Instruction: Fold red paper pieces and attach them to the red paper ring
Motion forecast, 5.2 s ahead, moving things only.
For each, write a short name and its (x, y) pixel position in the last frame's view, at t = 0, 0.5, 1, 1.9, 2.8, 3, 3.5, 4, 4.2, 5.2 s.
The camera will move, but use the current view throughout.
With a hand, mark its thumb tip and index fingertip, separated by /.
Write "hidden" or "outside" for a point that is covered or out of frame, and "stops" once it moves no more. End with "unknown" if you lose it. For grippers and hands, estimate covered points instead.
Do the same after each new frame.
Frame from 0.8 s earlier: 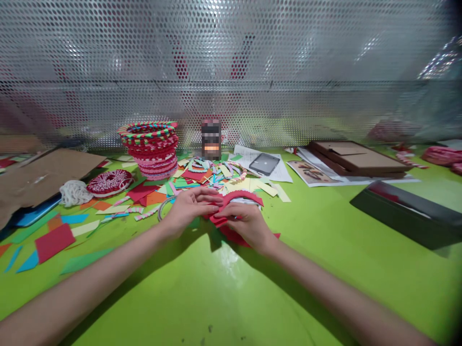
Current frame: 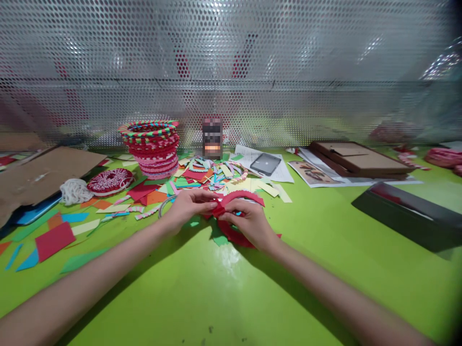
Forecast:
left hand: (221, 205)/(220, 199) (223, 209)/(222, 204) (224, 208)/(223, 204) (222, 211)/(220, 205) (221, 211)/(219, 207) (221, 211)/(218, 207) (221, 206)/(216, 204) (221, 209)/(226, 208) (220, 211)/(227, 213) (218, 210)/(218, 212)
right hand: (220, 214)/(218, 215) (220, 213)/(219, 217) (220, 213)/(218, 215) (221, 213)/(223, 211) (222, 211)/(224, 213) (225, 212)/(224, 213) (221, 210)/(222, 210) (225, 213)/(227, 208) (230, 217)/(229, 217) (229, 215)/(224, 221)

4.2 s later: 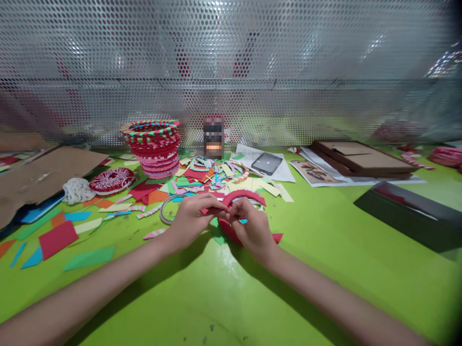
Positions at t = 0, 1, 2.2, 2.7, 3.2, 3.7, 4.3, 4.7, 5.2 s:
left hand: (222, 210)/(229, 212) (219, 209)/(219, 212) (225, 205)/(224, 202) (223, 205)/(222, 202) (223, 206)/(221, 204) (225, 208)/(223, 204) (226, 211)/(224, 207) (221, 203)/(221, 202) (221, 204)/(221, 201)
right hand: (231, 217)/(230, 216) (230, 214)/(226, 220) (229, 200)/(233, 217) (226, 209)/(222, 205) (227, 210)/(221, 209) (223, 205)/(227, 205) (227, 207)/(226, 203) (233, 213)/(220, 212) (227, 210)/(221, 210)

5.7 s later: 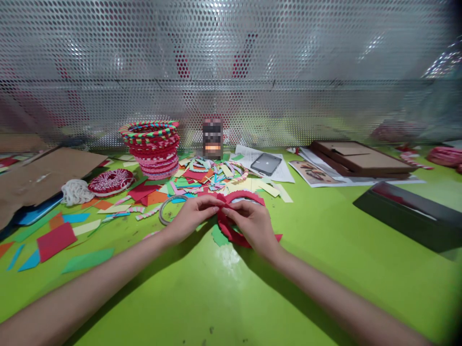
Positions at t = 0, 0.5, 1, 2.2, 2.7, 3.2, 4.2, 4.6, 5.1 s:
left hand: (221, 209)/(225, 206) (222, 210)/(222, 206) (214, 213)/(217, 214) (223, 213)/(227, 218) (222, 210)/(225, 220) (219, 212)/(222, 210) (221, 208)/(219, 205) (218, 204)/(214, 200) (219, 207)/(216, 204)
right hand: (223, 208)/(224, 211) (224, 205)/(229, 209) (225, 204)/(228, 204) (225, 205)/(228, 206) (224, 207)/(227, 207) (223, 205)/(228, 207) (220, 215)/(224, 209) (217, 224)/(219, 211) (218, 220)/(216, 220)

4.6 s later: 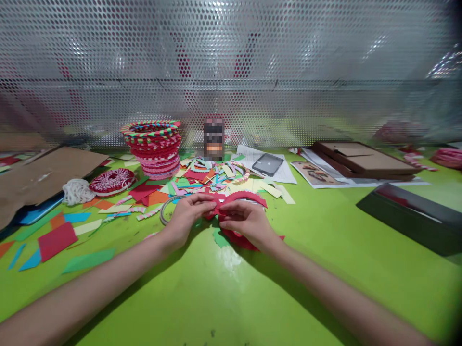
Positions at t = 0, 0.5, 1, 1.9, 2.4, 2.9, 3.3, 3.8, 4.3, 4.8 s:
left hand: (220, 205)/(215, 201) (221, 208)/(217, 205) (219, 206)/(216, 203) (222, 208)/(220, 203) (227, 214)/(225, 208) (222, 202)/(221, 204) (223, 203)/(221, 202) (220, 206)/(221, 206) (217, 212)/(221, 207) (217, 212)/(222, 211)
right hand: (218, 225)/(220, 211) (219, 221)/(217, 221) (223, 217)/(224, 215) (230, 212)/(225, 215) (229, 208)/(230, 210) (230, 223)/(213, 217) (227, 205)/(228, 208) (224, 207)/(225, 210) (225, 208)/(225, 212) (222, 213)/(221, 213)

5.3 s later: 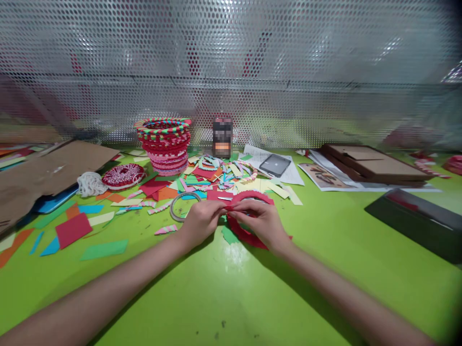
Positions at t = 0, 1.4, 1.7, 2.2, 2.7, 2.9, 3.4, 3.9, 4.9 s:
red paper piece: (227, 210) hidden hidden hidden (220, 204) (226, 206) (221, 203) (215, 203) hidden
red paper piece: (74, 231) (74, 231) (74, 231) (74, 231) (74, 231) (74, 231) (74, 231) (74, 231) (226, 202)
left hand: (224, 210)/(228, 210) (220, 226)/(220, 223) (221, 216)/(217, 206) (213, 207)/(212, 209) (215, 198)/(219, 199) (216, 205)/(222, 209) (215, 204)/(216, 213) (214, 209)/(224, 203) (212, 209)/(222, 203)
right hand: (231, 212)/(230, 211) (248, 233)/(235, 229) (255, 206)/(248, 206) (249, 193)/(246, 195) (236, 197)/(235, 199) (235, 203)/(234, 203) (229, 226)/(228, 215) (226, 240)/(230, 197) (226, 219)/(233, 195)

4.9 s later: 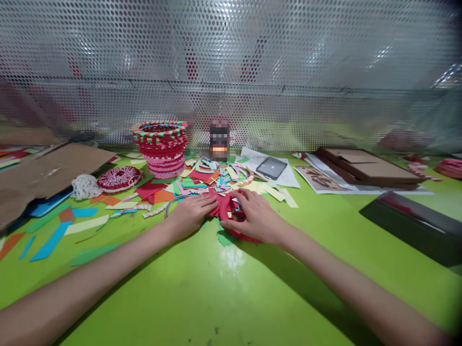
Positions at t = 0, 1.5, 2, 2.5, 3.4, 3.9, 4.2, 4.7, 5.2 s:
left hand: (208, 211)/(218, 206) (217, 194)/(223, 200) (224, 204)/(223, 202) (224, 207)/(225, 203) (221, 204)/(219, 201) (222, 207)/(218, 197) (225, 211)/(222, 205) (226, 206)/(226, 207) (226, 210)/(228, 208)
right hand: (222, 222)/(229, 198) (233, 207)/(224, 204) (226, 205)/(223, 204) (227, 206)/(225, 204) (227, 209)/(221, 210) (225, 213)/(215, 217) (219, 216)/(222, 222) stops

